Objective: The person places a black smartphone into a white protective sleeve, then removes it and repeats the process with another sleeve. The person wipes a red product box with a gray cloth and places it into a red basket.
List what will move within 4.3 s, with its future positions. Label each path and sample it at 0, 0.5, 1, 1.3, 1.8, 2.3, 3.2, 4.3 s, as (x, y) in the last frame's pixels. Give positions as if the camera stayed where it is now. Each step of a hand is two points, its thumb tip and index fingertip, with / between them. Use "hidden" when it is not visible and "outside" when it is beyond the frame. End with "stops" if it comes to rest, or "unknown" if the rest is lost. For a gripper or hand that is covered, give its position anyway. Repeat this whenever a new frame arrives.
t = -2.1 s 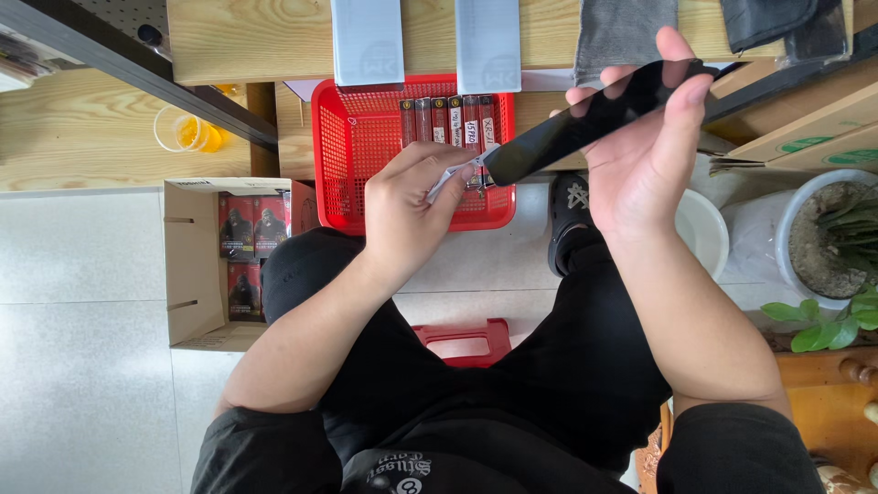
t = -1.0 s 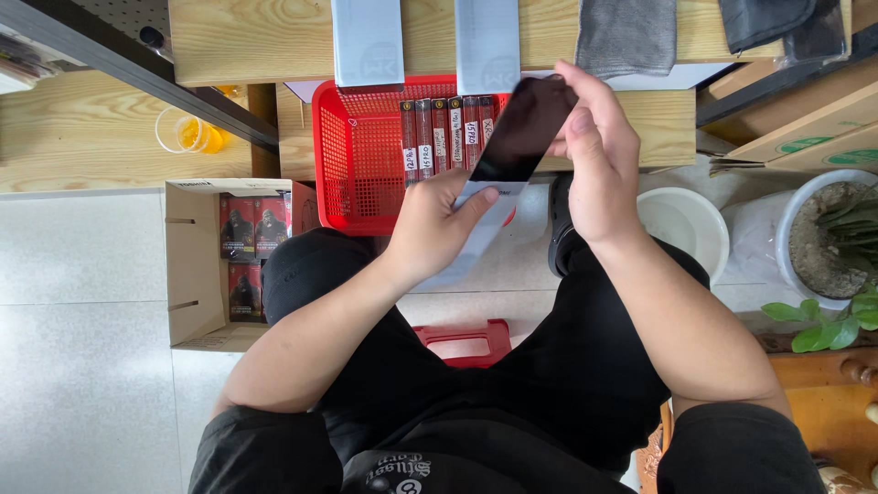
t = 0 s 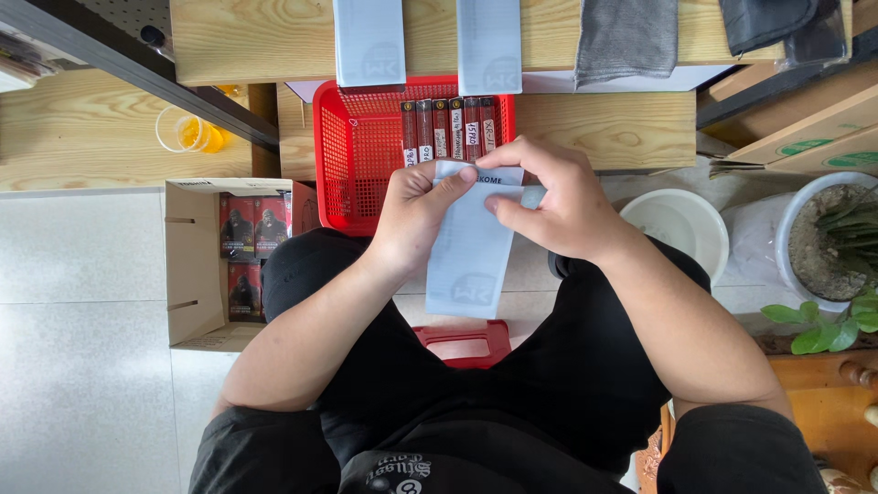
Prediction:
white paper sleeve: (471, 240) (475, 235) (483, 223) (450, 189) (422, 186) (478, 194) (473, 229) (431, 89)
left hand: (479, 169)/(486, 180) (471, 157)/(484, 155) (494, 179)/(490, 175) (440, 126)/(436, 145) (321, 101)/(382, 104) (457, 170)/(445, 187) (455, 165)/(456, 209) (436, 101)/(431, 90)
right hand: (488, 198)/(479, 164) (487, 195)/(478, 157) (500, 181)/(495, 152) (450, 241)/(434, 228) (438, 256)/(447, 279) (467, 189)/(461, 210) (509, 150)/(513, 193) (465, 170)/(456, 202)

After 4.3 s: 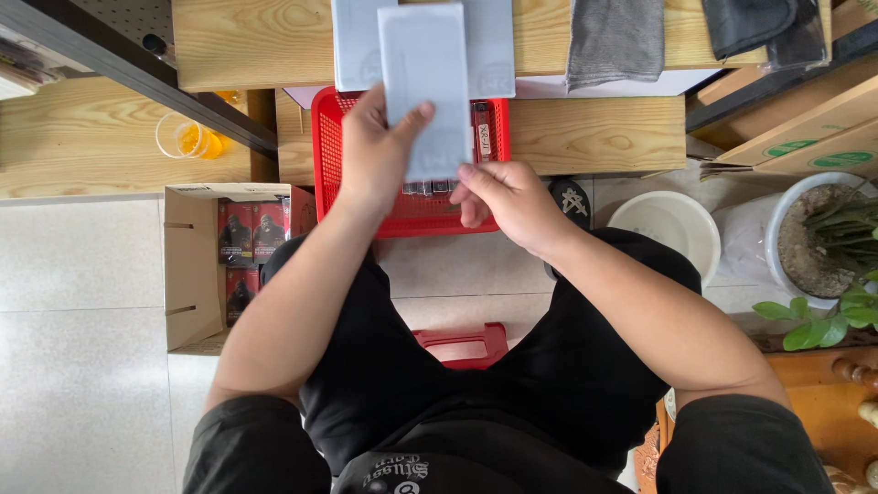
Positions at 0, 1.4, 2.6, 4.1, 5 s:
white paper sleeve: (427, 92) (367, 10) (363, 37) stops
white paper sleeve: (488, 47) (493, 36) (448, 160) (512, 263) (514, 272)
black glass screen protector: hidden hidden (450, 79) (540, 153) (557, 126)
left hand: (432, 104)/(427, 93) (406, 53)/(352, 19) (375, 120)/(509, 142) (506, 248)/(567, 233) (507, 242)/(572, 234)
right hand: (461, 170)/(452, 201) (518, 76)/(521, 76) (437, 233)/(446, 234) (589, 101)/(511, 87) (622, 51)/(547, 80)

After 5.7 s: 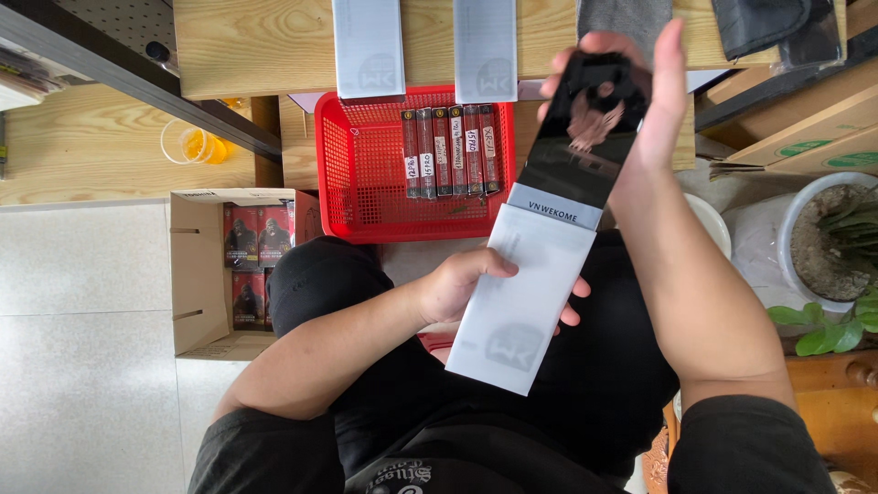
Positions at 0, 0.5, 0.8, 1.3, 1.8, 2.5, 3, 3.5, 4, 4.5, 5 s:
white paper sleeve: (520, 299) (515, 282) (494, 319) (473, 315) (460, 304) (408, 286) (429, 296) (451, 313) (413, 287) (442, 313) (430, 287)
black glass screen protector: (587, 133) (581, 138) (499, 216) (474, 219) (456, 205) (404, 173) (432, 192) (465, 217) (418, 173) (464, 219) (427, 182)
left hand: (515, 272)/(582, 259) (489, 208)/(573, 237) (456, 187)/(551, 213) (425, 174)/(514, 176) (403, 162)/(485, 161) (338, 138)/(441, 135) (375, 154)/(467, 147) (420, 175)/(500, 182) (357, 136)/(449, 135) (418, 175)/(501, 196) (369, 139)/(458, 140)
right hand: (677, 28)/(588, 48) (679, 23)/(597, 45) (549, 94)/(486, 127) (545, 146)/(498, 88) (498, 218)/(456, 148) (442, 338)/(388, 283) (457, 295)/(402, 246) (516, 203)/(490, 111) (435, 326)/(388, 272) (497, 223)/(461, 142) (450, 321)/(403, 256)

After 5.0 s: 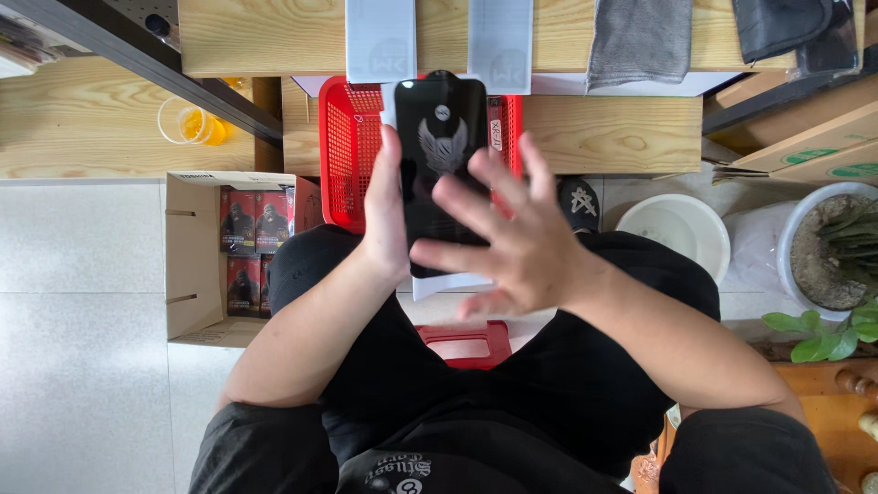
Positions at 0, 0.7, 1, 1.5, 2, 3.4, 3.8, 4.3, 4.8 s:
white paper sleeve: (442, 284) (438, 312) (437, 315) (465, 294) (463, 279) (415, 240) (417, 243) (422, 254) (417, 195)
black glass screen protector: (443, 176) (482, 224) (487, 229) (466, 193) (444, 175) (365, 139) (365, 142) (391, 149) (443, 164)
left hand: (385, 128)/(477, 133) (456, 174)/(525, 187) (456, 183)/(533, 177) (412, 150)/(507, 153) (387, 128)/(458, 119) (279, 104)/(398, 75) (284, 102)/(377, 65) (317, 111)/(421, 89) (426, 159)/(445, 110)
right hand: (461, 320)/(416, 251) (495, 249)/(459, 166) (513, 226)/(491, 129) (531, 197)/(520, 97) (511, 221)/(489, 122) (490, 286)/(442, 212) (489, 288)/(449, 210) (474, 312)/(427, 245) (485, 313)/(431, 249)

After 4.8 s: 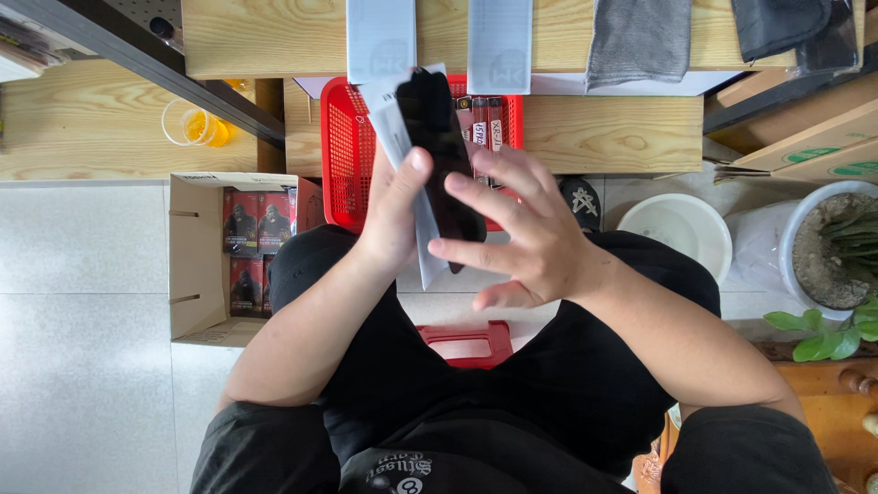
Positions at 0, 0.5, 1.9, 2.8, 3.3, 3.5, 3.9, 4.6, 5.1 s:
white paper sleeve: (416, 192) (460, 169) (447, 186) (446, 188) (448, 187) (448, 187) (448, 187) (449, 187) (488, 179)
black glass screen protector: (442, 162) (484, 176) (571, 166) (570, 160) (571, 160) (571, 161) (573, 160) (569, 163) (515, 162)
left hand: (424, 156)/(444, 108) (498, 236)/(450, 95) (443, 162)/(472, 126) (437, 153)/(455, 123) (437, 151)/(465, 124) (436, 153)/(467, 126) (433, 152)/(461, 120) (437, 152)/(462, 121) (509, 215)/(500, 132)
right hand: (484, 309)/(431, 246) (527, 266)/(471, 197) (646, 109)/(551, 76) (643, 99)/(558, 66) (645, 92)/(557, 63) (647, 97)/(558, 67) (647, 91)/(557, 68) (640, 105)/(555, 69) (533, 163)/(549, 82)

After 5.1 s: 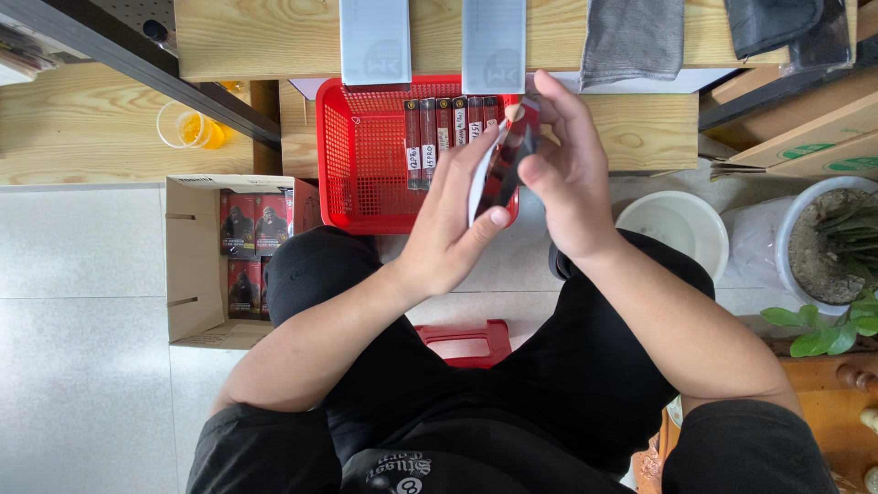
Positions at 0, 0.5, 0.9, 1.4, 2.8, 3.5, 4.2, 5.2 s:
white paper sleeve: (480, 178) (450, 269) (453, 271) (454, 274) (470, 201) (457, 182) (467, 181) (468, 215)
black glass screen protector: (508, 162) (454, 152) (454, 154) (480, 172) (613, 122) (592, 117) (585, 115) (486, 141)
left hand: (501, 214)/(493, 131) (399, 138)/(499, 149) (403, 135)/(492, 135) (436, 163)/(499, 148) (473, 169)/(476, 161) (477, 171)/(481, 157) (481, 177)/(484, 157) (468, 152)/(475, 155)
right hand: (525, 163)/(541, 81) (561, 126)/(530, 90) (544, 145)/(507, 111) (533, 169)/(528, 109) (699, 87)/(652, 38) (665, 81)/(653, 41) (621, 94)/(670, 41) (498, 172)/(498, 123)

